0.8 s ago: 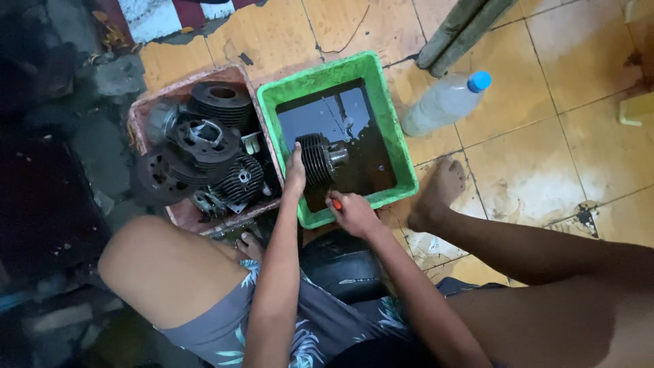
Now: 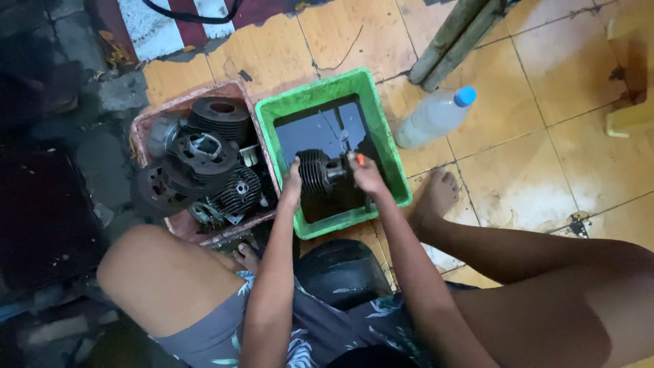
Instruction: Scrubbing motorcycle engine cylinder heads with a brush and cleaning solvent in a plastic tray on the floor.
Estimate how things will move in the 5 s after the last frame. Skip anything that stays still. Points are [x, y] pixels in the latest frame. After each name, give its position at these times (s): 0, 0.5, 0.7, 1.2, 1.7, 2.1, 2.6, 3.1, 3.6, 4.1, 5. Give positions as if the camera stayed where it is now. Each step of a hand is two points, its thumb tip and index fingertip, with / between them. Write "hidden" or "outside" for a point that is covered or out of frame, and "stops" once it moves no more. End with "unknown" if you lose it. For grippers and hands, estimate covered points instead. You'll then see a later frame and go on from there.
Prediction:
finned dark metal engine cylinder: [318, 171] [322, 185] [325, 185] [325, 184] [327, 185] [331, 194] [333, 197] [330, 191] stops
orange-handled brush: [358, 159] [340, 179] [343, 181] [336, 182] [333, 168] [336, 178] [345, 180] [390, 170] [393, 159] [331, 154] [290, 178]
left hand: [298, 157]/[296, 166] [305, 166]/[306, 179] [311, 166]/[309, 173] [312, 167]/[305, 166] [309, 171]/[309, 168] [315, 183]/[318, 183] [331, 179]/[323, 170] [293, 198]/[273, 197] [292, 199]/[275, 196] [327, 185]/[327, 175] [299, 185]/[289, 189]
right hand: [350, 158]/[348, 165] [336, 182]/[344, 183] [338, 188]/[348, 189] [328, 186]/[343, 190] [328, 169]/[341, 175] [329, 178]/[345, 181] [336, 184]/[347, 191] [390, 172]/[397, 177] [393, 163]/[396, 168] [317, 146]/[315, 147] [411, 127]/[467, 114]

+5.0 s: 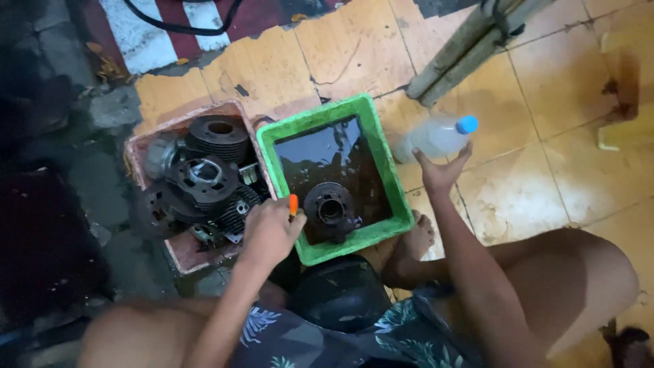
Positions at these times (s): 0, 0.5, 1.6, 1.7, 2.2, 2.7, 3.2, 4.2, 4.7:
orange-handled brush: [293, 205] [295, 203] [284, 212] [287, 212] [292, 211] [292, 213] [290, 209] [297, 214] [316, 211]
plastic bottle with blue cap: [435, 138] [416, 96] [429, 201] [431, 196] [419, 178] [431, 180] [439, 200] [429, 140] [437, 145]
left hand: [303, 214]/[291, 217] [305, 209]/[296, 213] [295, 219]/[286, 222] [296, 220]/[288, 222] [300, 216]/[293, 217] [298, 221]/[291, 217] [300, 218]/[290, 219] [304, 220]/[296, 217] [322, 220]/[317, 214]
right hand: [415, 145]/[472, 135] [401, 124]/[422, 90] [415, 215]/[394, 190] [414, 213]/[392, 187] [395, 181]/[382, 180] [405, 182]/[393, 185] [406, 202]/[405, 209] [413, 150]/[445, 133] [356, 205]/[379, 187]

